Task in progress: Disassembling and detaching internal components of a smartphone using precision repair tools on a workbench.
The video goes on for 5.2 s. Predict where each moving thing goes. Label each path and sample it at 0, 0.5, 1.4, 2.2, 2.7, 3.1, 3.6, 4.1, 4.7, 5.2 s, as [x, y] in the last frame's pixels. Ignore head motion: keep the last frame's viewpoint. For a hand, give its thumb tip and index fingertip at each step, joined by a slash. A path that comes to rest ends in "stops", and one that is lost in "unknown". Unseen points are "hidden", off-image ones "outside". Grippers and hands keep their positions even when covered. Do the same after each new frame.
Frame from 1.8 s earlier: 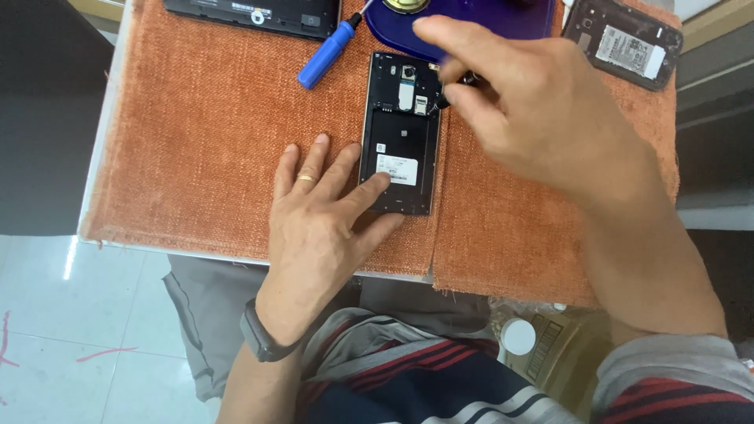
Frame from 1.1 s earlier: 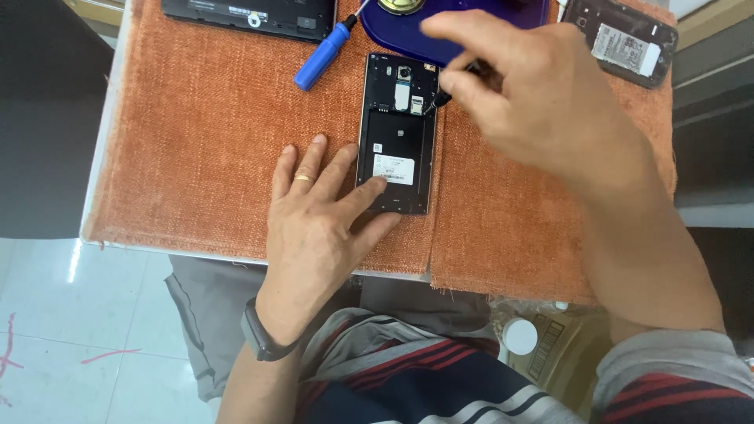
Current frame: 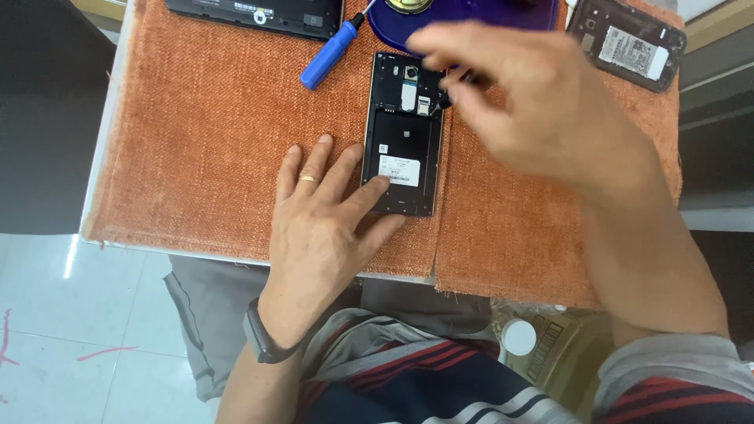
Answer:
black precision screwdriver: [464, 79] [477, 72] [478, 72] [464, 84] [471, 76] [465, 88] [471, 75] [474, 73] [475, 76] [462, 87]
right hand: [459, 76]/[418, 47] [451, 60]/[435, 23] [451, 67]/[432, 39] [450, 78]/[414, 36] [457, 78]/[425, 41] [455, 80]/[425, 58] [457, 74]/[427, 47] [456, 70]/[434, 45] [450, 70]/[434, 43] [454, 80]/[417, 45]

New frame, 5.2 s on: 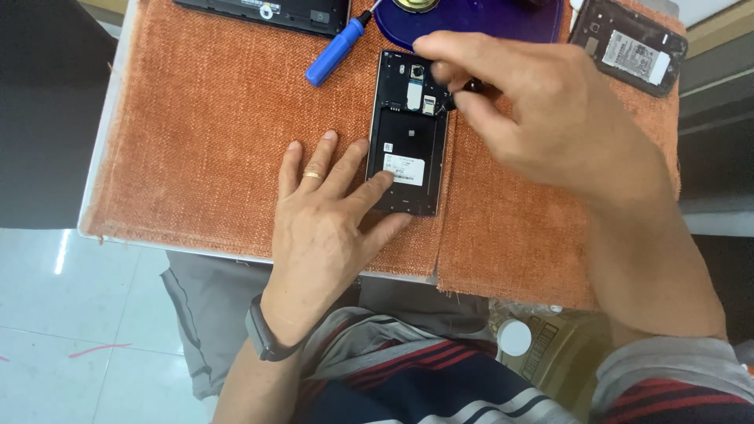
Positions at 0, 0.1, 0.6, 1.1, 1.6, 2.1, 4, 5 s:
black precision screwdriver: [470, 87] [485, 73] [469, 91] [490, 72] [475, 85] [484, 67] [483, 79] [481, 71]
left hand: [407, 215]/[388, 176] [407, 214]/[387, 176] [404, 214]/[386, 175] [404, 213]/[386, 176] [404, 213]/[385, 175] [405, 213]/[385, 176] [416, 213]/[385, 153] [408, 212]/[384, 164]
right hand: [462, 80]/[427, 44] [459, 66]/[446, 39] [460, 87]/[423, 43] [464, 60]/[450, 23] [455, 75]/[430, 42] [466, 63]/[437, 22] [468, 60]/[436, 35] [453, 67]/[459, 40]

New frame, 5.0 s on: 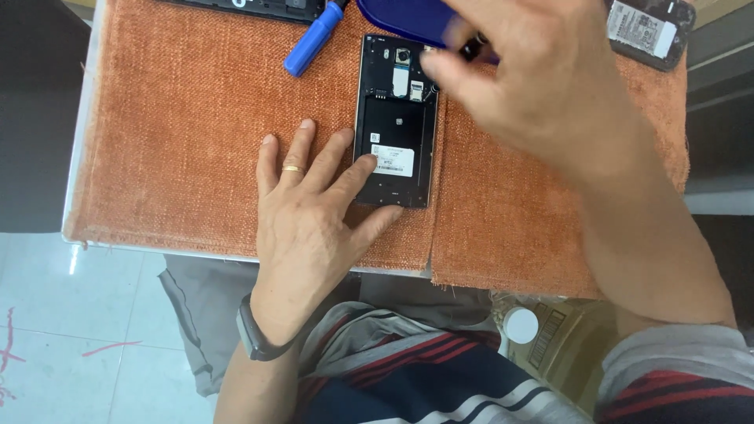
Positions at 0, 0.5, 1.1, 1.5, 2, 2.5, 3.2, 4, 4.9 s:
black precision screwdriver: [467, 53] [457, 65] [469, 58] [472, 58] [474, 52] [457, 74] [471, 55] [468, 50] [468, 48]
right hand: [436, 50]/[441, 20] [452, 59]/[401, 6] [452, 48]/[419, 8] [451, 54]/[417, 9] [443, 42]/[426, 9] [449, 58]/[403, 18] [447, 46]/[412, 18] [452, 35]/outside [442, 43]/outside

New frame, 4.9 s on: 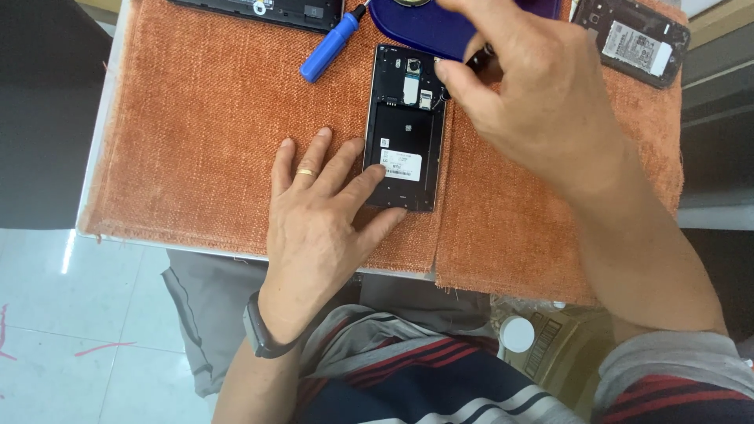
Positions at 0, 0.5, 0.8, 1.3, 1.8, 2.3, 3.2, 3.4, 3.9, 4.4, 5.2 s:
black precision screwdriver: [477, 60] [470, 67] [469, 68] [480, 56] [506, 65] [496, 59] [478, 47] [478, 54] stops
right hand: [452, 55]/outside [471, 65]/outside [467, 65]/outside [464, 51]/outside [486, 68]/[470, 6] [470, 54]/outside [470, 42]/[461, 28] [446, 45]/[445, 15] [485, 50]/[431, 11] [481, 53]/[429, 0] [470, 52]/outside

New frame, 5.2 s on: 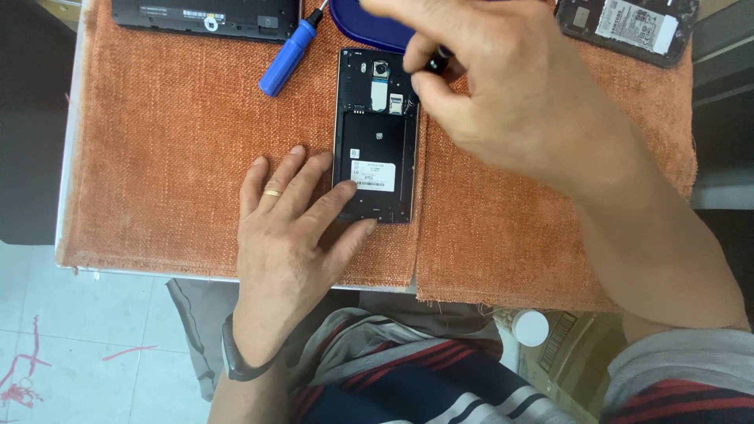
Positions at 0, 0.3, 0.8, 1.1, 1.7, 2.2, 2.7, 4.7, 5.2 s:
black precision screwdriver: [435, 64] [440, 65] [432, 86] [429, 90] [431, 96] [416, 88] [425, 75] hidden hidden
left hand: [373, 219]/[350, 186] [373, 219]/[350, 187] [379, 158]/[360, 115] [388, 142]/[371, 116] [362, 137]/[363, 119] [352, 133]/[357, 118] [377, 154]/[366, 117] outside outside
right hand: [424, 57]/outside [433, 53]/outside [409, 86]/[361, 17] [413, 85]/[356, 26] [415, 98]/[354, 52] [391, 92]/[342, 44] [401, 71]/[363, 11] unknown

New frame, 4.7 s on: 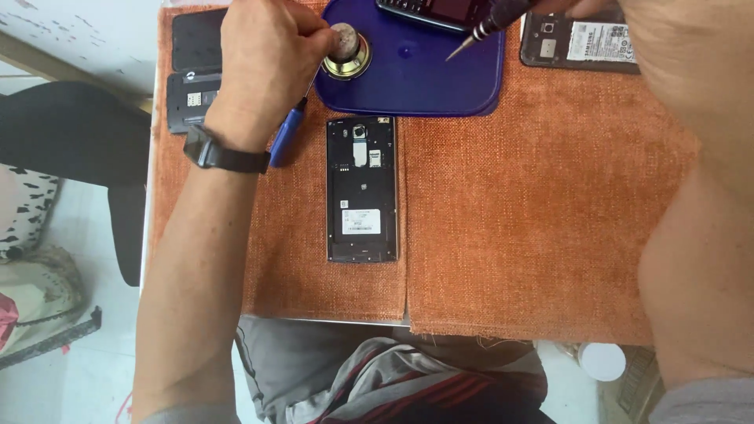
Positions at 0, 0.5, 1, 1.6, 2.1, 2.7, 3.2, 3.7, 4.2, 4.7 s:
black precision screwdriver: hidden hidden [448, 83] [354, 219] [370, 223] [369, 227] [365, 229] hidden hidden hidden
left hand: [332, 37]/[314, 52] [276, 2]/[240, 27] [300, 241]/[294, 234] [327, 268]/[310, 236] [350, 272]/[320, 229] [347, 270]/[321, 232] stops

